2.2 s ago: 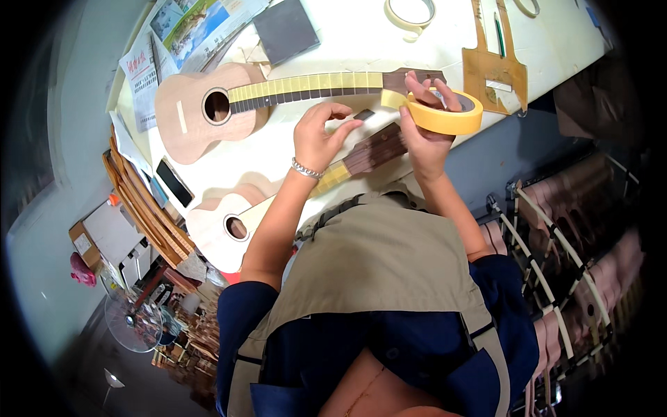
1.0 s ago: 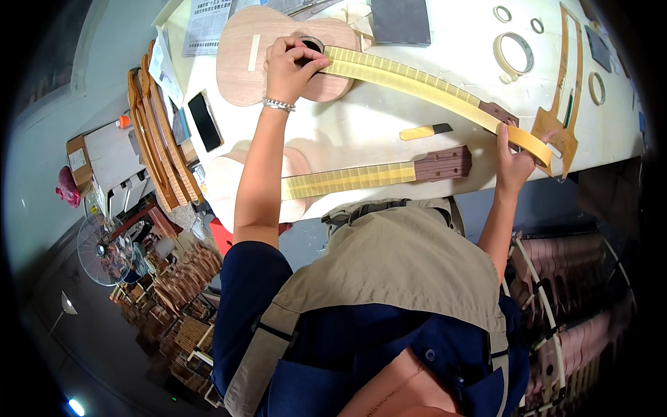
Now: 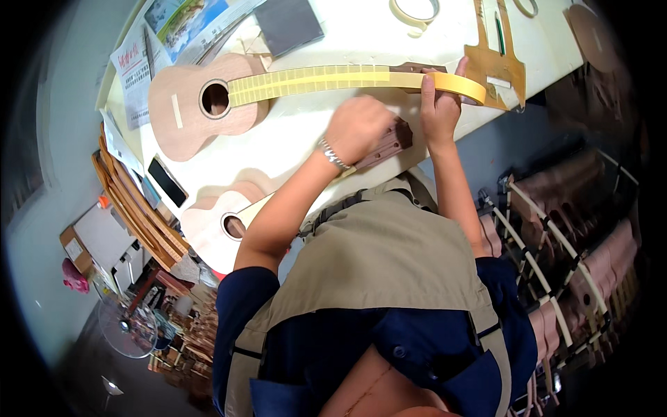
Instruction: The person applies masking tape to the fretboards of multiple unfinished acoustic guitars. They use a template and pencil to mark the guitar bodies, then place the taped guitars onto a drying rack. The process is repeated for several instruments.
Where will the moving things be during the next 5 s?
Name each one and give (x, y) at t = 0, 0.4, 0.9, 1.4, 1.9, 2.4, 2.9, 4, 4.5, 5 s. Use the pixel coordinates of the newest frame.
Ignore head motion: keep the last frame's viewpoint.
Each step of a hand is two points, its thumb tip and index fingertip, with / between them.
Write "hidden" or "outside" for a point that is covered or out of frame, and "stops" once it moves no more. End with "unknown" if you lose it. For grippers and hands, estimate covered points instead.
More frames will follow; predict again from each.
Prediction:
small guitar with yellow-taped fretboard: (235, 94) (235, 94) (235, 94) (235, 94) (201, 82) (189, 176) (236, 228) (430, 391) (446, 374) (444, 384)
small guitar with yellow-taped fretboard: (244, 220) (244, 220) (244, 220) (244, 220) (248, 213) (339, 399) (303, 229) (409, 401) (427, 384) (426, 397)
wide yellow masking tape roll: (454, 88) (451, 89) (442, 99) outside stops
small blade with yellow handle: (366, 105) (373, 95) (380, 91) (364, 118) stops
left hand: (384, 128)/(385, 110) (374, 99)/(365, 84) (382, 89)/(369, 68) (331, 98)/(328, 82) (262, 41)/(255, 28) (57, 211)/(46, 197) (116, 336)/(47, 203) (454, 341)/(481, 336) (460, 326)/(483, 318) (447, 317)/(463, 307)
right hand: (421, 76)/(453, 60) (420, 77)/(452, 58) (402, 94)/(408, 78) (339, 35)/(335, 26) (323, 154)/(316, 152) unknown

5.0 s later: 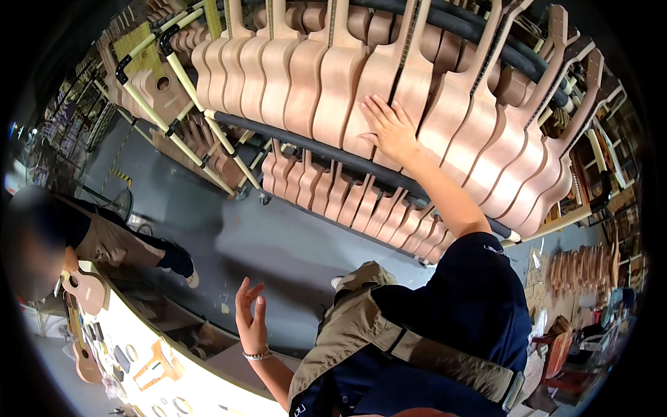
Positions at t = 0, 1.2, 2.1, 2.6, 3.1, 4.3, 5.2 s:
small guitar with dark bare fretboard: hidden (243, 299) outside outside stops
small guitar with dark bare fretboard: hidden (266, 354) (196, 396) (218, 412) outside stops
small blade with yellow handle: (233, 413) (233, 413) (233, 413) (253, 416) outside stops
amber forked marking template: (162, 363) (162, 363) (162, 363) (162, 363) (165, 368) outside (237, 414)
green pencil: (154, 369) (154, 369) (154, 369) (154, 369) hidden outside (209, 415)
left hand: (262, 297)/(247, 279) (296, 308)/(254, 294) outside (265, 411)/(269, 415) outside (242, 377)/(253, 415) (242, 377)/(246, 408)
right hand: (364, 135)/(365, 103) (232, 282)/(227, 224) outside outside (160, 381)/(159, 376) (233, 414)/outside (221, 409)/(222, 415)

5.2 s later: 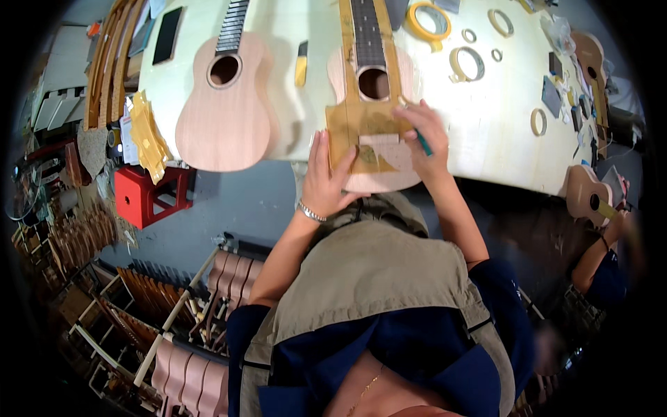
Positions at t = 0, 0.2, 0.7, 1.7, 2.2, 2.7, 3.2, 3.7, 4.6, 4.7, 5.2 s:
amber forked marking template: (370, 123) (376, 121) (376, 121) (237, 87) (233, 104) (233, 106) (233, 101) (499, 156) (487, 138) stops
green pencil: (419, 136) (408, 159) (390, 136) (239, 89) (223, 117) (226, 112) (259, 103) (528, 198) (500, 118) stops
narrow cream masking tape roll: (467, 64) (467, 64) (467, 64) (467, 64) (467, 64) (467, 64) (467, 64) (467, 64) (460, 74) (460, 77) (441, 133)
left hand: (367, 191)/(354, 145) (369, 191)/(355, 145) (368, 191)/(356, 146) (232, 175)/(193, 124) (238, 173)/(214, 127) (238, 173)/(215, 128) (233, 174)/(205, 127) (221, 157)/(189, 117) (352, 159)/(338, 131) (357, 156)/(348, 134) (416, 150)/(409, 148)
right hand: (398, 128)/(397, 116) (392, 154)/(390, 142) (382, 140)/(379, 135) (262, 89)/(265, 72) (253, 122)/(242, 102) (247, 116)/(254, 116) (272, 97)/(281, 103) (519, 179)/(520, 193) (464, 73)/(462, 62) (465, 79)/(463, 62) (439, 154)/(441, 127)

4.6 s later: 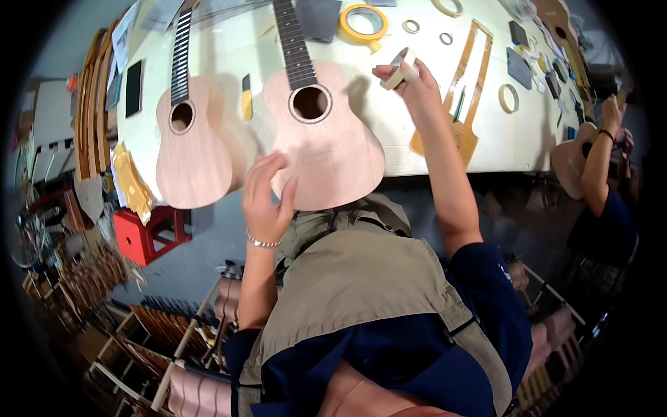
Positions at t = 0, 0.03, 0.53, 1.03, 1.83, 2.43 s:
small blade with yellow handle: (247, 97) (247, 97) (247, 97) (247, 97) (245, 88) (341, 172)
narrow cream masking tape roll: (399, 69) (397, 72) (373, 138) (402, 143) (398, 142) (392, 140)
left hand: (294, 182)/(274, 159) (297, 178)/(285, 160) (352, 162)/(347, 161) (308, 163)/(297, 165) (249, 95)/(233, 92) (334, 161)/(327, 162)
right hand: (400, 67)/(399, 56) (397, 74)/(398, 56) (368, 162)/(366, 134) (373, 143)/(365, 119) (371, 145)/(360, 127) (368, 143)/(357, 131)

